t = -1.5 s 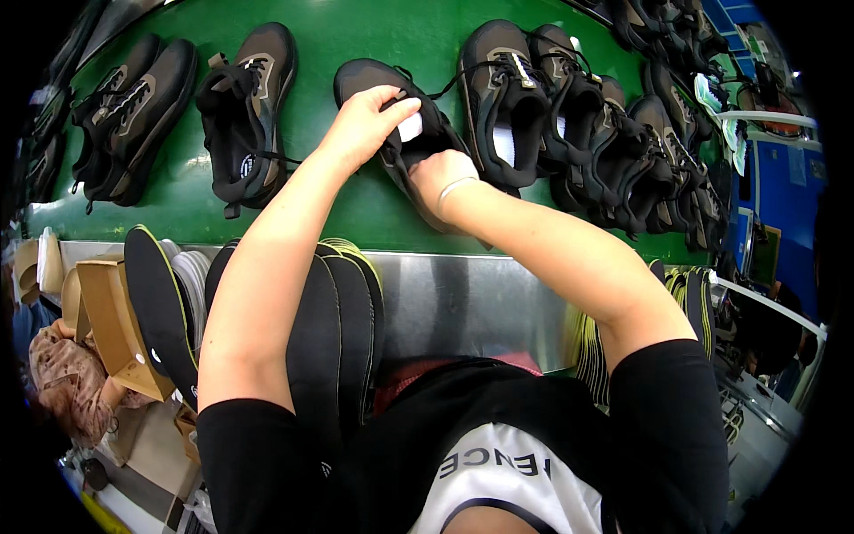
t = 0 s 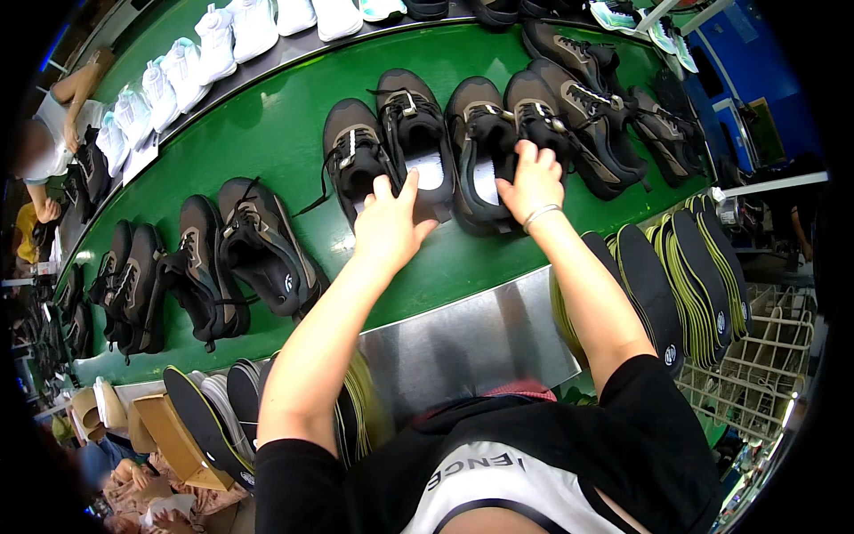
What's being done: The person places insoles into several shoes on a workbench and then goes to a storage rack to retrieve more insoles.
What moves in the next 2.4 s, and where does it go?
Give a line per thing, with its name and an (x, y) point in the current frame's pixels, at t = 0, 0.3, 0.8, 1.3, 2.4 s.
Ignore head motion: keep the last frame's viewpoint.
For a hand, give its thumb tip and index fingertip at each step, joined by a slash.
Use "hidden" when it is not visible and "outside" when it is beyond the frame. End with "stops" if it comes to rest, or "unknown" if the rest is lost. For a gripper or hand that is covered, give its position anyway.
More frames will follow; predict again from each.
brown and black hiking shoe: (358, 163) (349, 185) (393, 215) (387, 228) (343, 216)
brown and black hiking shoe: (415, 140) (402, 153) (425, 159) stops
brown and black hiking shoe: (539, 131) (527, 132) (529, 121) (515, 122) (515, 122)
left hand: (429, 222)/(412, 173) (435, 233)/(415, 205) (425, 226)/(401, 182) (363, 198)/(345, 173) (346, 198)/(333, 171)
right hand: (499, 182)/(525, 150) (522, 182)/(514, 145) (545, 137)/(546, 125) (379, 188)/(371, 177) (450, 149)/(422, 114)

